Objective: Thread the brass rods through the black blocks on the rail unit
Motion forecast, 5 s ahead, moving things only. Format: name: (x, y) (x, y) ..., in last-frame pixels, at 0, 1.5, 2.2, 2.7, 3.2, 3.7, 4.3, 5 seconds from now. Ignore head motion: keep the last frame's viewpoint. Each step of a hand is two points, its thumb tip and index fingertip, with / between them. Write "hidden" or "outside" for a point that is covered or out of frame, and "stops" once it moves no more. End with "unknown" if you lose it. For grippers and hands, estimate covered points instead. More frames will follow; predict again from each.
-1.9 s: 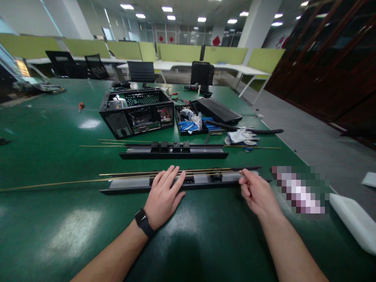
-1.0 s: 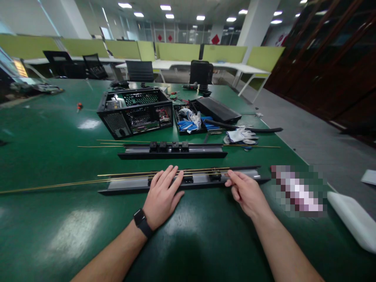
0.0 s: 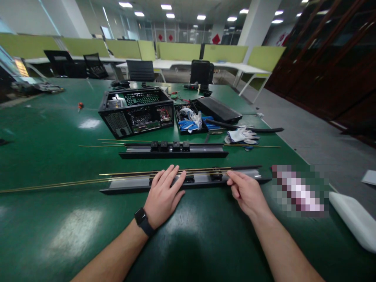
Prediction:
long thin brass rod: (123, 178) (144, 177) (150, 176) (159, 176) (181, 175) (191, 174) (192, 173) (196, 174)
right hand: (227, 170)/(229, 177) (252, 165)/(248, 170) (239, 166)/(236, 172) (246, 164)/(242, 170) (255, 165)/(252, 171) (260, 168)/(257, 172) (261, 165)/(258, 172) (251, 167)/(250, 172)

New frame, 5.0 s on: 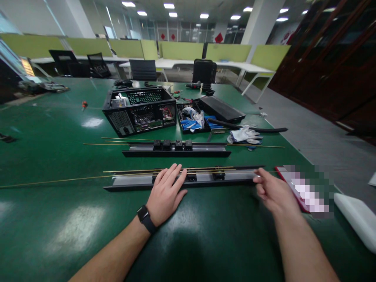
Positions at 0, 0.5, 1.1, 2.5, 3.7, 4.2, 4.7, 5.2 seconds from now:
long thin brass rod: (200, 172) (206, 171) (206, 171) (191, 172) (157, 174) (149, 175) (147, 174) (140, 175)
right hand: (256, 166)/(255, 171) (265, 170)/(263, 172) (265, 170)/(263, 172) (245, 168)/(242, 171) (247, 166)/(245, 171) stops

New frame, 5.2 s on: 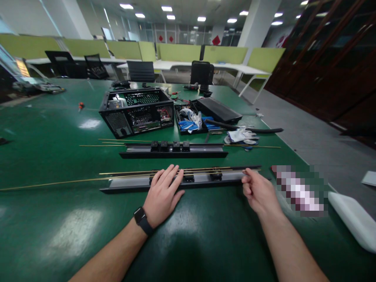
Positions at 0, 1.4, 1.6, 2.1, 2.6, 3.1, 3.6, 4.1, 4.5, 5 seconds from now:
long thin brass rod: (136, 176) (124, 177) (121, 176) (119, 177) (119, 177) (119, 177) (129, 177) (128, 177) (137, 176) (129, 177)
right hand: (244, 166)/(242, 171) (230, 170)/(231, 176) (226, 169)/(226, 175) (224, 169)/(224, 175) (224, 170)/(222, 173) (222, 170)/(223, 173) (232, 170)/(234, 173) (233, 169)/(234, 175) (243, 166)/(243, 171) (234, 169)/(232, 174)

